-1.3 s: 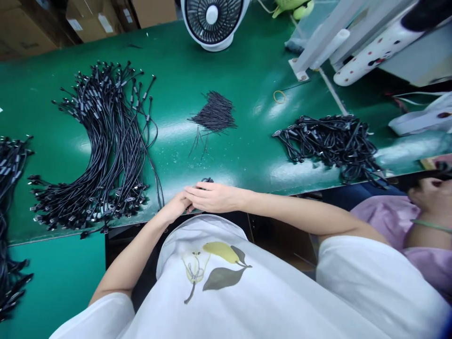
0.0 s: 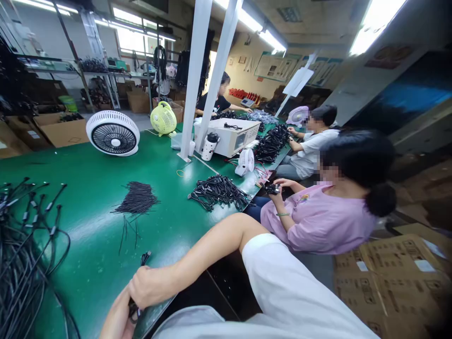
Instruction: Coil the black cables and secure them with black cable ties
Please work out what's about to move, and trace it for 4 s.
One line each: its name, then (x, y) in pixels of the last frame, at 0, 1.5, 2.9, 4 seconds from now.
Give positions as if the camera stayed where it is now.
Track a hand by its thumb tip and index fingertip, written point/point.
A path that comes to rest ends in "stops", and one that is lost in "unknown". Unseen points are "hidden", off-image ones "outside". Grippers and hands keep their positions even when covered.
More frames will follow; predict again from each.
black cable: (138, 287) (128, 265) (149, 304) (130, 280)
left hand: (141, 281)/(141, 276) (143, 291)/(133, 273) (136, 304)/(143, 286) (121, 272)/(120, 278)
right hand: (130, 292)/(140, 287) (132, 272)/(137, 280) (140, 307)/(154, 338) (135, 287)/(124, 270)

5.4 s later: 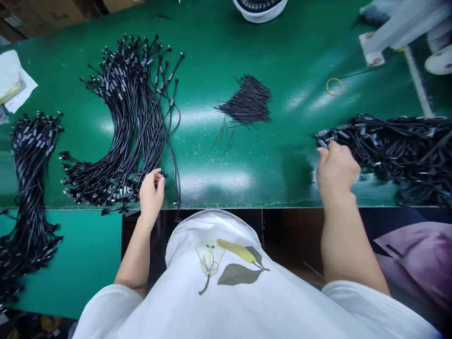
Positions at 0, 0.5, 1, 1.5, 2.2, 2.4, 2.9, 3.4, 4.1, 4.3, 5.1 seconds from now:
black cable: (325, 146) (211, 179) (337, 144) hidden hidden hidden hidden hidden hidden hidden hidden
black cable: hidden hidden hidden hidden (135, 137) (123, 116) (156, 163) (189, 172) (177, 156) (181, 156) (206, 182)
left hand: (162, 179)/(162, 171) (209, 178)/(212, 172) (141, 165)/(135, 156) (134, 158)/(134, 152) (132, 148)/(129, 134) (118, 162)/(121, 152) (126, 172)/(139, 171) (174, 187)/(183, 189) (148, 159)/(155, 163) (165, 158)/(173, 164) (210, 192)/(202, 195)
right hand: (322, 150)/(325, 140) (213, 184)/(217, 181) (327, 148)/(328, 142) (242, 147)/(241, 144) (141, 119)/(143, 118) (133, 52)/(138, 56) (242, 145)/(233, 140) (215, 148)/(219, 148) (259, 162)/(253, 159) (235, 192)/(239, 195) (211, 160)/(209, 168)

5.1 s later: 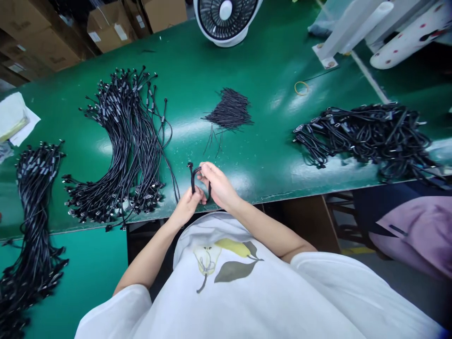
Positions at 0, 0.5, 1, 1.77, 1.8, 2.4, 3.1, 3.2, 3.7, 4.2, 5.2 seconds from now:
black cable: (199, 184) (209, 181) (214, 182) (206, 178) (204, 177) (188, 176) (207, 184) (202, 197) (209, 199) (196, 183) (200, 192)
black cable tie: hidden hidden hidden hidden hidden (239, 123) (200, 187) hidden hidden hidden (200, 193)
left hand: (205, 192)/(198, 197) (223, 196)/(216, 186) (211, 175)/(219, 193) (210, 176)/(209, 186) (209, 176)/(208, 187) (189, 174)/(192, 187) (209, 189)/(210, 184) (212, 196)/(211, 199) (212, 201)/(205, 206) (198, 180)/(196, 178) (190, 184)/(204, 187)
right hand: (200, 163)/(201, 171) (214, 150)/(199, 158) (219, 140)/(207, 159) (199, 159)/(199, 161) (196, 161)/(198, 162) (240, 125)/(240, 124) (206, 193)/(205, 194) (204, 196)/(202, 196) (207, 205)/(211, 202) (200, 184)/(202, 188) (205, 189)/(209, 194)

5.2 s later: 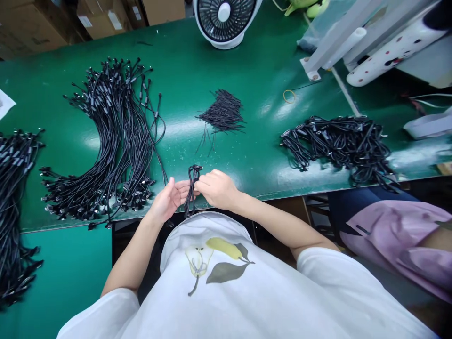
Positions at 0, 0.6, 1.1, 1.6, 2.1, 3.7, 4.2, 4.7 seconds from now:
black cable: (192, 188) (198, 188) (217, 188) (228, 172) (330, 129) hidden hidden hidden
black cable: hidden hidden hidden hidden hidden (111, 169) (159, 149) (193, 152)
left hand: (182, 180)/(196, 184) (200, 187)/(203, 184) (220, 186)/(222, 195) unknown
right hand: (197, 186)/(200, 191) (201, 187)/(206, 192) (231, 154)/(212, 166) (235, 162)/(224, 155) (333, 131)/(333, 125) (106, 136)/(111, 138) (203, 109)/(211, 104) (267, 139)/(266, 136)

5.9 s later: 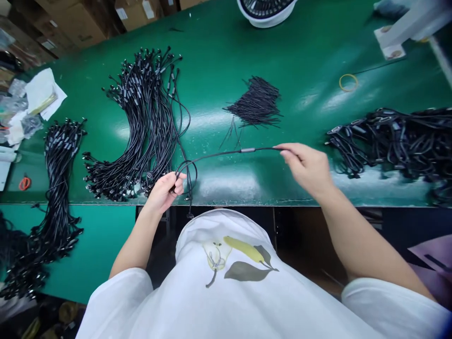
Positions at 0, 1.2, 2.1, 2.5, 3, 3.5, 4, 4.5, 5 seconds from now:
black cable: (196, 163) (214, 176) (224, 183) (226, 187) (231, 192) (221, 180) (211, 170) (221, 172) (232, 179)
left hand: (175, 177)/(183, 177) (206, 174)/(210, 183) (222, 189)/(227, 184) (228, 194)/(224, 204) (232, 188)/(235, 202) (219, 175)/(223, 182) (209, 164)/(218, 175) (226, 177)/(223, 187) (232, 183)/(237, 188)
right hand: (282, 155)/(272, 151) (224, 163)/(223, 171) (242, 151)/(223, 163) (235, 151)/(219, 165) (224, 155)/(225, 166) (221, 171)/(224, 151) (212, 193)/(210, 169) (223, 205)/(209, 173) (234, 161)/(227, 165)

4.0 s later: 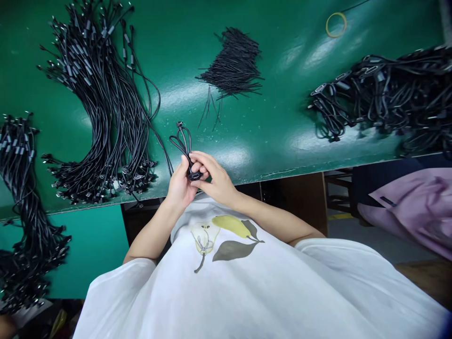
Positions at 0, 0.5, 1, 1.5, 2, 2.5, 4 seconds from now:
black cable: (187, 156) (197, 159) (209, 165) (219, 162) (197, 150) (197, 153) (206, 150)
black cable tie: hidden hidden hidden hidden (254, 94) (245, 108) (208, 147)
left hand: (185, 150)/(196, 161) (201, 164)/(202, 174) (208, 170)/(217, 173) (220, 168)/(219, 176) (199, 153)/(201, 160) (200, 157)/(202, 150) (206, 156)/(208, 156)
right hand: (193, 181)/(186, 155) (203, 195)/(184, 161) (208, 145)/(202, 149) (213, 140)/(214, 143) (258, 93)/(258, 92) (238, 121)/(238, 116) (212, 143)/(210, 152)

